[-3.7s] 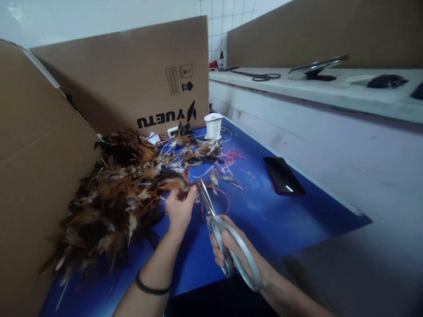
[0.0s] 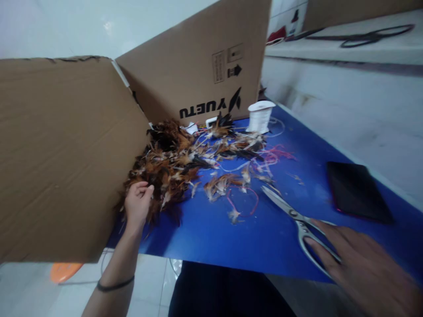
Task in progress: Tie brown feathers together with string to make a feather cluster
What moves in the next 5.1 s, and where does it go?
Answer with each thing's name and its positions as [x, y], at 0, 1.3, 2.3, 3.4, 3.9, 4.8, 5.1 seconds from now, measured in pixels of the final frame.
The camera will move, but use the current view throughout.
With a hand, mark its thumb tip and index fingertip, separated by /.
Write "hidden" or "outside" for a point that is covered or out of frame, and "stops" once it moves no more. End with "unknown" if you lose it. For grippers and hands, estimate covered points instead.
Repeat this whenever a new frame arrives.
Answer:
silver scissors: [303, 225] [291, 148] [247, 146] stops
loose feather scraps: [237, 147] [237, 147] [228, 146] [222, 152] stops
left hand: [152, 186]/[147, 184] [240, 198]/[238, 183] [241, 197]/[250, 190] [242, 197]/[247, 198] [242, 197]/[247, 197] [243, 198]/[247, 201] [244, 197]/[248, 200]
right hand: [313, 239]/[309, 223] [292, 157]/[303, 154] [237, 157]/[235, 141] [221, 146]/[219, 147] [193, 127]/[190, 125] [220, 150]/[217, 149] [224, 156]/[224, 157]

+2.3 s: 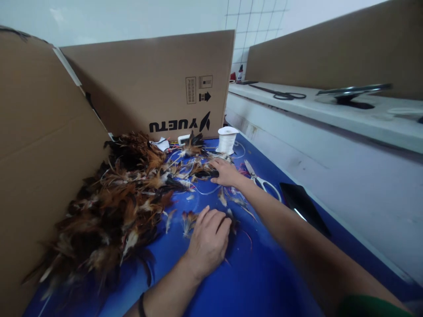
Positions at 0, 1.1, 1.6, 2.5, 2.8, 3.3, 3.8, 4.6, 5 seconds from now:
loose feather scraps: [204, 168] [200, 176] [199, 177] [201, 176] [200, 178] [191, 178] [191, 178] [191, 178] [197, 179]
left hand: [225, 231]/[233, 221] [225, 229]/[229, 229] [225, 229]/[229, 228] [226, 230]/[228, 232] stops
right hand: [212, 180]/[209, 162] [197, 168]/[195, 169] [169, 148]/[165, 145] [195, 171]/[191, 169] [200, 178]/[199, 179] [185, 168]/[185, 169] [167, 156]/[168, 158] [178, 176]/[179, 175] [189, 178]/[190, 180]

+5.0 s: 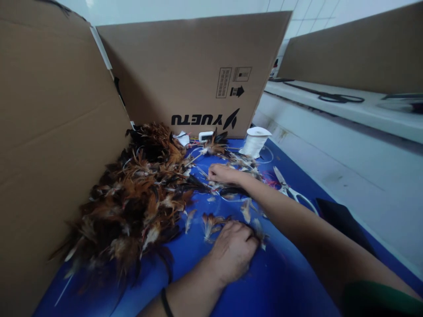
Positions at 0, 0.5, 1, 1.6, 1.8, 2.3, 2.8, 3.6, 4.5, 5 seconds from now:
right hand: [211, 177]/[211, 180] [232, 179]/[229, 179] [213, 161]/[211, 158] [205, 155]/[207, 151] [208, 155]/[211, 154] [217, 167]/[218, 161] [234, 168]/[233, 163] [229, 174]/[231, 172] [223, 161]/[226, 159] [232, 187]/[236, 185]

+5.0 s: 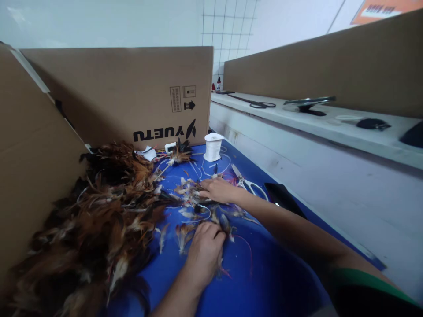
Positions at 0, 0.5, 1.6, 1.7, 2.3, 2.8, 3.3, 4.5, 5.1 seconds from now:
small bunch of brown feathers: [185, 234] [185, 234] [185, 234] [185, 234] [185, 234] [185, 234] [185, 234] [185, 234] [202, 222]
left hand: [223, 239]/[229, 239] [221, 239]/[232, 236] [214, 233]/[222, 227] [217, 238]/[229, 231] [238, 263]/[247, 256] [256, 288]/[265, 282] [259, 289]/[265, 284] [258, 292]/[262, 289] [202, 226]/[199, 221]
right hand: [199, 193]/[203, 190] [224, 195]/[217, 192] [244, 193]/[237, 191] [245, 192]/[239, 190] [252, 189]/[243, 188] [238, 211]/[231, 212] [237, 234]/[240, 237] [233, 224]/[229, 228] [229, 226]/[224, 229]

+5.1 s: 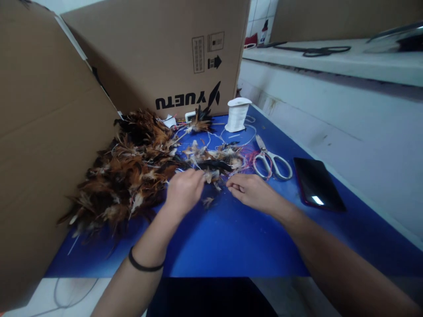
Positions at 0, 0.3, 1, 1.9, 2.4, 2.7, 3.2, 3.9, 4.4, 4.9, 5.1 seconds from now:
small bunch of brown feathers: [206, 179] [195, 183] [217, 190] [215, 193] stops
brown and grey feather tuft: hidden hidden hidden hidden hidden hidden hidden [217, 183] [172, 151] [149, 147] [151, 147]
left hand: [205, 181]/[203, 178] [192, 192]/[184, 180] [202, 184]/[204, 185] [198, 175]/[200, 175] [194, 199]/[190, 198] [190, 180]/[190, 183] [216, 190]/[214, 196] [216, 190]/[214, 197] [178, 160]/[178, 162] [156, 155]/[159, 158] [156, 156]/[159, 157]
right hand: [234, 188]/[229, 190] [236, 186]/[231, 188] [235, 185]/[228, 186] [224, 184]/[221, 185] [225, 183]/[222, 184] [224, 184]/[219, 180] [219, 184]/[219, 191] [229, 173]/[230, 182] [230, 173]/[227, 177] [221, 179]/[217, 177] [200, 184]/[196, 179]

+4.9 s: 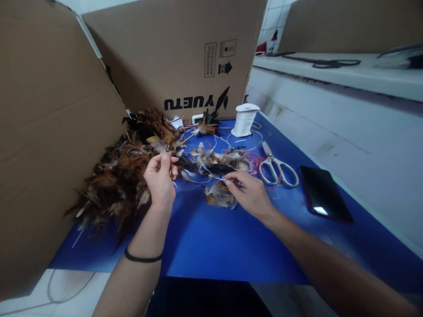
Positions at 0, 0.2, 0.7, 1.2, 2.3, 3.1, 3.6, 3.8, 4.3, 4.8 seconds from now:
brown and grey feather tuft: [161, 145] [163, 146] [162, 147] [196, 160] [219, 179] [227, 178] stops
left hand: [168, 153]/[169, 157] [167, 155]/[169, 156] [168, 155]/[171, 157] [199, 168]/[200, 171] [216, 177]/[211, 181] [224, 184]/[221, 187] [225, 185]/[222, 190] [226, 186]/[223, 191] [227, 187]/[222, 193] [230, 188]/[224, 194]
right hand: [229, 181]/[225, 180] [207, 185]/[202, 180] [189, 175]/[191, 178] [223, 180]/[225, 184] [237, 184]/[235, 187] [231, 182]/[233, 188] [235, 178]/[238, 185] [234, 179]/[236, 186] stops

